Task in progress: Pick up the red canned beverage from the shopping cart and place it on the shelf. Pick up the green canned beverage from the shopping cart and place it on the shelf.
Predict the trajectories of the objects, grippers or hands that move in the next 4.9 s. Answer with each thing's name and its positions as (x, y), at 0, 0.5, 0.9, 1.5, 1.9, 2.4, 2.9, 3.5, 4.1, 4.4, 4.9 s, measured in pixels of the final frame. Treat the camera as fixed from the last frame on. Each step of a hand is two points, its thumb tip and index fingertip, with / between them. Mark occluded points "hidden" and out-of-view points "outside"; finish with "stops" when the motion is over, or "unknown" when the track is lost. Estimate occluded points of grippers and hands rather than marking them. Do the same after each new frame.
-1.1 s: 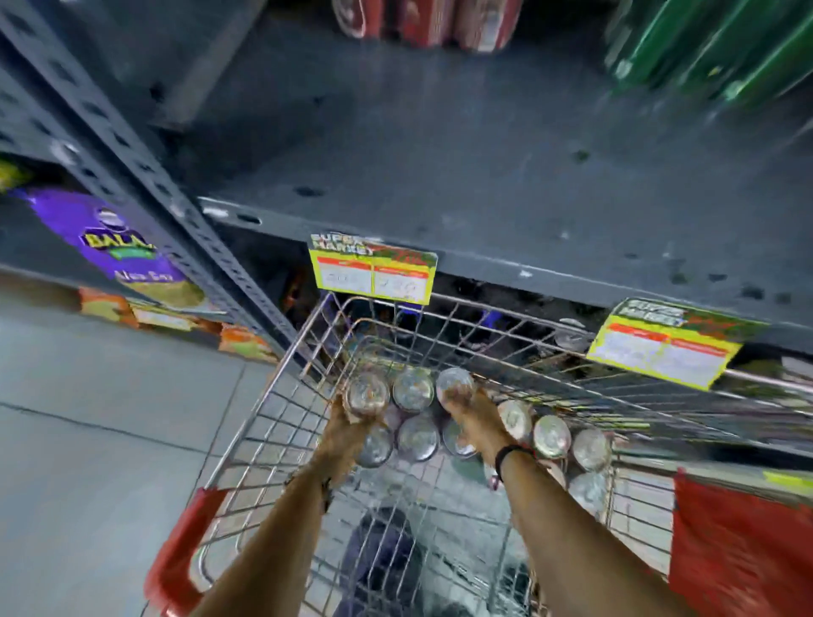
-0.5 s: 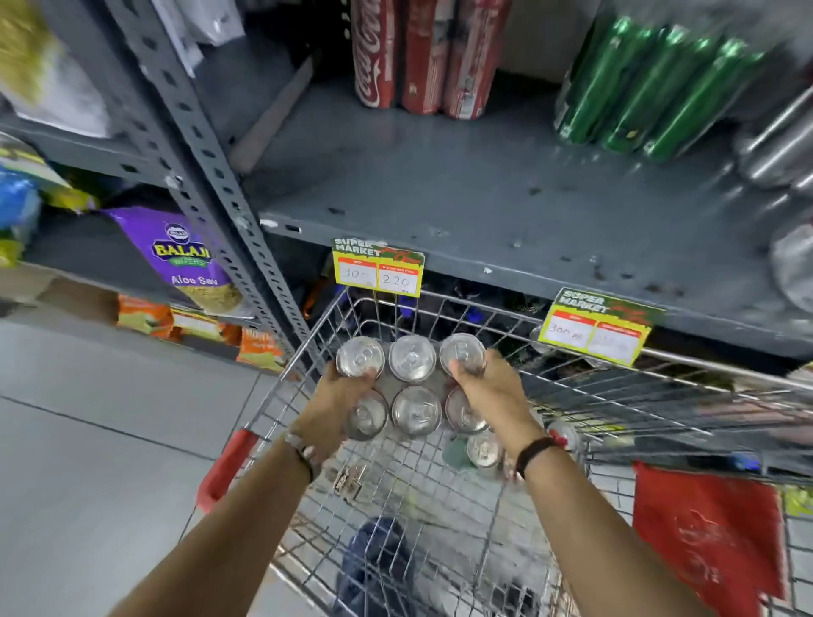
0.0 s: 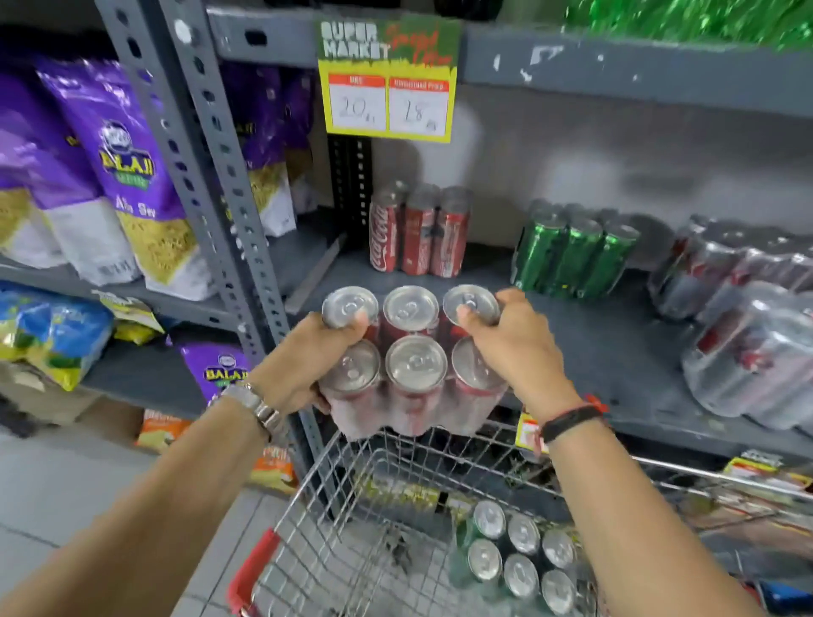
six-pack of red Coca-Cola cans: (412, 360) (409, 290) (399, 293) stops
six-pack of green cans: (518, 560) (518, 560) (518, 560) (521, 558) (522, 559) (609, 494) (590, 306) (568, 312) (592, 333) stops
left hand: (367, 308)/(363, 330) (383, 237)/(374, 261) (364, 288)/(356, 296) (497, 533)/(470, 505) (492, 549)/(486, 534) (574, 460)/(559, 464) (563, 259)/(546, 274) (557, 357)/(519, 325) (549, 385)/(525, 345) (547, 383)/(522, 354) (543, 386)/(522, 359)
right hand: (462, 302)/(485, 301) (442, 237)/(456, 250) (495, 282)/(500, 278) (550, 568)/(565, 560) (555, 556)/(553, 554) (666, 462)/(660, 483) (639, 264)/(635, 282) (588, 366)/(601, 330) (601, 397)/(634, 368) (602, 394)/(628, 375) (602, 399)/(629, 382)

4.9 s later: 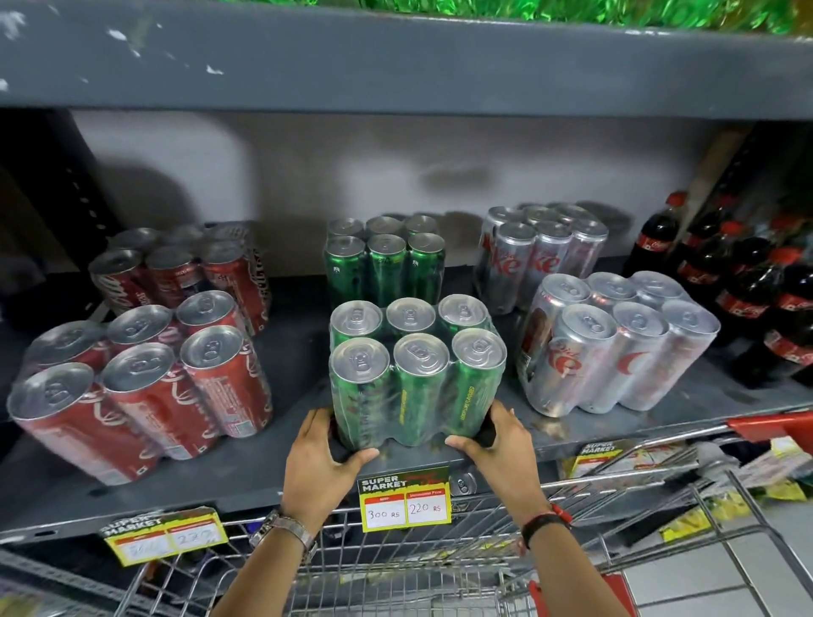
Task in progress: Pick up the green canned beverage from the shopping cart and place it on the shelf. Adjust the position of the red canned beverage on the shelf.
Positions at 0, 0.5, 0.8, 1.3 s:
six-pack of red Coca-Cola cans: (146, 385) (146, 385) (146, 385) (164, 393)
left hand: (376, 449)/(345, 422) (243, 471)/(188, 446) (146, 476)/(70, 442) (127, 485)/(96, 435)
right hand: (443, 439)/(467, 407) (385, 450)/(389, 433) (214, 454)/(265, 380) (200, 473)/(250, 423)

